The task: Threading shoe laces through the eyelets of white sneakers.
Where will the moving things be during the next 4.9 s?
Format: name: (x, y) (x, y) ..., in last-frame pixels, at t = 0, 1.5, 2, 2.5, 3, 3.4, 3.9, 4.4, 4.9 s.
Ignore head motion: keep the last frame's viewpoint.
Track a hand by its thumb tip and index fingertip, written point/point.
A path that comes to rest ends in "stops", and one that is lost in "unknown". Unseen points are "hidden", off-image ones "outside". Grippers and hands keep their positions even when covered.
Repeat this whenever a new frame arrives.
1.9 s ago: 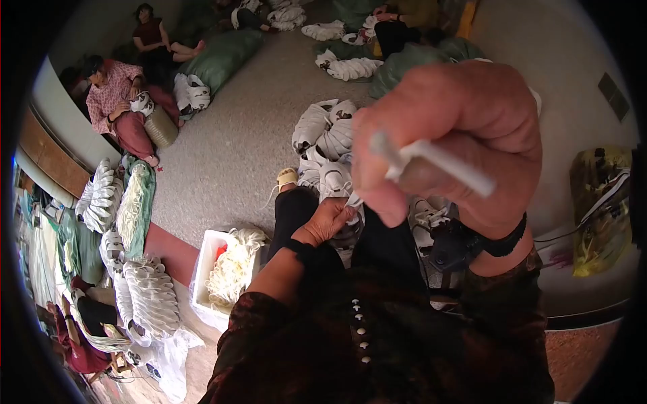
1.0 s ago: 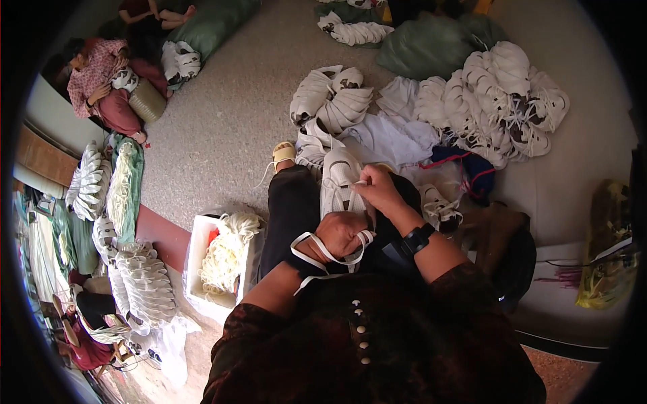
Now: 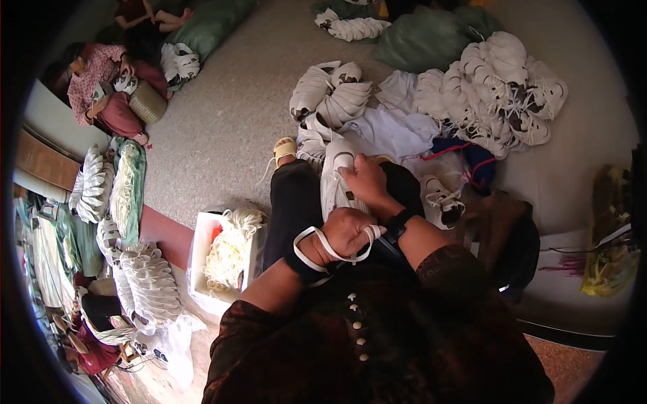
white shoelace: (334, 252) (331, 287) (345, 184) (340, 186) (347, 180) (353, 181) (351, 180) (341, 181) (333, 182)
left hand: (383, 240)/(372, 239) (384, 256)/(378, 250) (176, 231)/(190, 246) (295, 205)/(298, 190) (295, 197)/(295, 194) (171, 250)/(171, 253) (207, 253)/(205, 262) (324, 196)/(322, 198) (330, 199)/(329, 204)
right hand: (340, 170)/(356, 169) (352, 210)/(349, 195) (465, 162)/(463, 179) (381, 194)/(372, 179) (397, 177)/(399, 177) (532, 183)/(532, 186) (487, 191)/(491, 193) (360, 176)/(368, 176) (359, 184)/(365, 184)

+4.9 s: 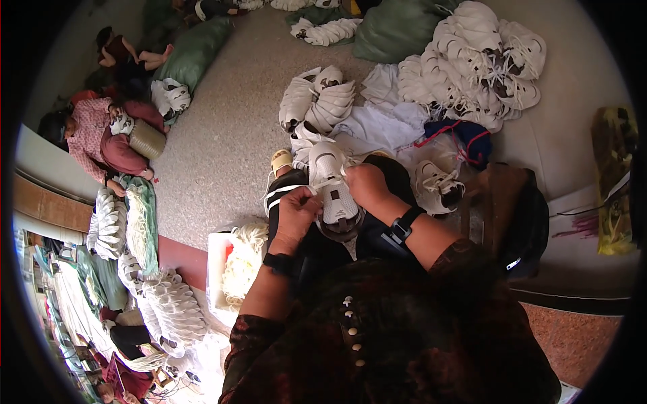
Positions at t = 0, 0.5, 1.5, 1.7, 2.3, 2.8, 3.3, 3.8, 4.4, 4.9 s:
white shoelace: (321, 184) (308, 186) (309, 184) (307, 189) (292, 179) (282, 179) (290, 178) (293, 178) (336, 179) (338, 183)
left hand: (320, 200)/(320, 205) (338, 187)/(339, 181) (327, 201)/(324, 202) (313, 204)/(315, 210) (313, 186)/(311, 184) (319, 183)/(317, 180) (328, 189)/(319, 191) (317, 191)/(317, 187) (314, 178)/(312, 180) (270, 206)/(268, 204)
right hand: (349, 181)/(354, 180) (351, 185)/(351, 180) (350, 186)/(352, 184) (337, 183)/(340, 184) (329, 193)/(331, 189) (331, 192)/(330, 184) (331, 188)/(330, 186) (325, 197)/(325, 195) (366, 156)/(366, 172) (451, 137)/(454, 149)

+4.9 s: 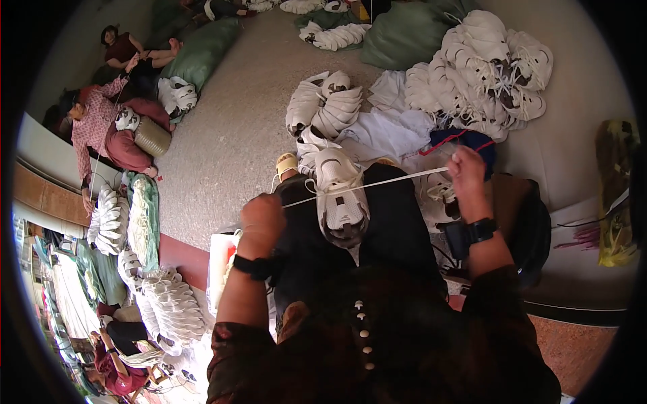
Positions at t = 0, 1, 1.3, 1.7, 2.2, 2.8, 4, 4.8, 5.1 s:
left hand: (275, 211)/(273, 209) (326, 186)/(327, 189) (328, 185)/(327, 195) (323, 183)/(319, 192) (322, 189)/(315, 196) (258, 213)/(257, 208) (277, 224)/(277, 223) (222, 264)/(224, 268) (322, 208)/(321, 213)
right hand: (457, 147)/(460, 158) (359, 200)/(361, 196) (363, 173)/(364, 172) (357, 188)/(363, 188) (355, 184)/(359, 192) (417, 172)/(420, 168) (397, 179)/(401, 177) (488, 159)/(492, 160) (358, 189)/(370, 189)

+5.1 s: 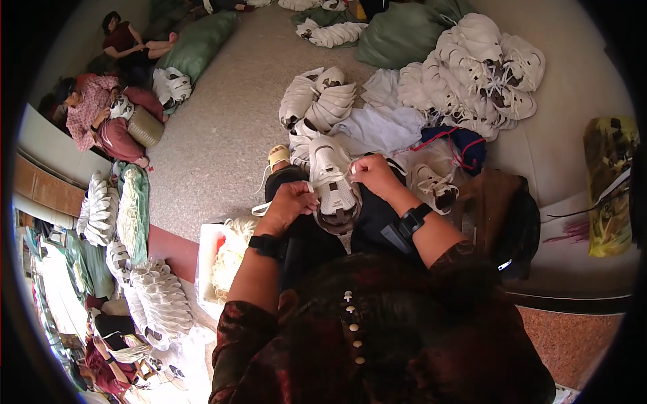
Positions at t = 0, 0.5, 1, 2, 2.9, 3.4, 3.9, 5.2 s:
white sneaker: (334, 185) (334, 185) (331, 184) (332, 171) (332, 178) (334, 176) (331, 167) (333, 178)
white shoelace: (332, 178) (329, 178) (324, 179) (299, 186) (303, 174) (282, 185) (286, 186) (327, 182)
left hand: (315, 194)/(314, 199) (313, 191)/(313, 196) (314, 192)/(314, 197) (346, 183)/(345, 184) (307, 182)/(305, 183) (318, 183)/(315, 180) (328, 191)/(324, 193) (324, 181)/(324, 176)
right hand: (351, 177)/(363, 177) (348, 172)/(355, 173) (351, 174)/(352, 172) (355, 181)/(356, 181) (333, 189)/(334, 185) (331, 193)/(330, 185) (331, 187)/(332, 185) (355, 187)/(363, 186)

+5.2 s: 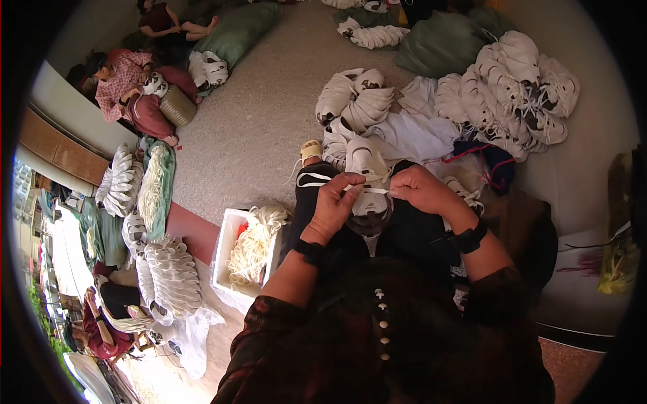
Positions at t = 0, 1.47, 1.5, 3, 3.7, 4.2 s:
white shoelace: (362, 188) (365, 180) (364, 181) (333, 182) stops
left hand: (359, 186)/(359, 181) (356, 198)/(355, 196) (356, 197)/(355, 195) (365, 195)/(363, 195) (362, 195)/(362, 193) (371, 202)/(372, 193)
right hand: (390, 196)/(397, 196) (380, 187)/(379, 186) (380, 187)/(380, 186) (378, 193)/(373, 191) (380, 186)/(381, 188) (380, 193)/(383, 193)

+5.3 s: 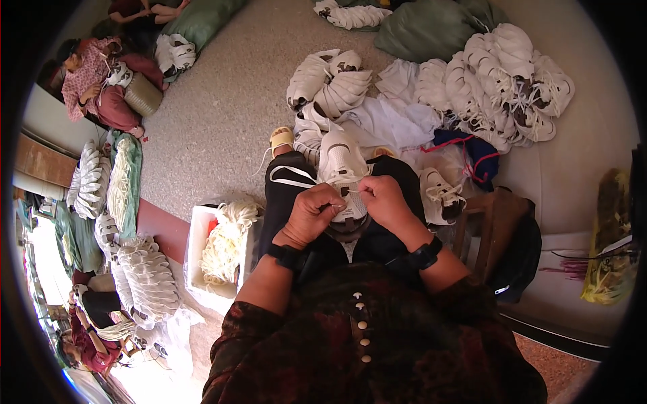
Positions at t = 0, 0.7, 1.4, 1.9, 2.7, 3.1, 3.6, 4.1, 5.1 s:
white shoelace: (303, 179) (303, 179) (304, 179) (304, 177) (341, 182) (344, 187) (342, 185) (343, 180) (344, 187)
left hand: (339, 208)/(342, 206) (339, 209)/(341, 205) (340, 207)/(340, 204) (332, 192)/(332, 188) (327, 176)/(329, 179) (181, 201)/(183, 210) (309, 179)/(301, 174) (324, 178)/(327, 180) (270, 197)/(274, 184)
right hand: (363, 193)/(362, 192) (362, 193)/(360, 191) (353, 190)/(353, 187) (356, 191)/(351, 186) (357, 180)/(355, 182) (485, 162)/(484, 163) (373, 173)/(382, 172) (363, 176)/(362, 179) (418, 183)/(420, 184)

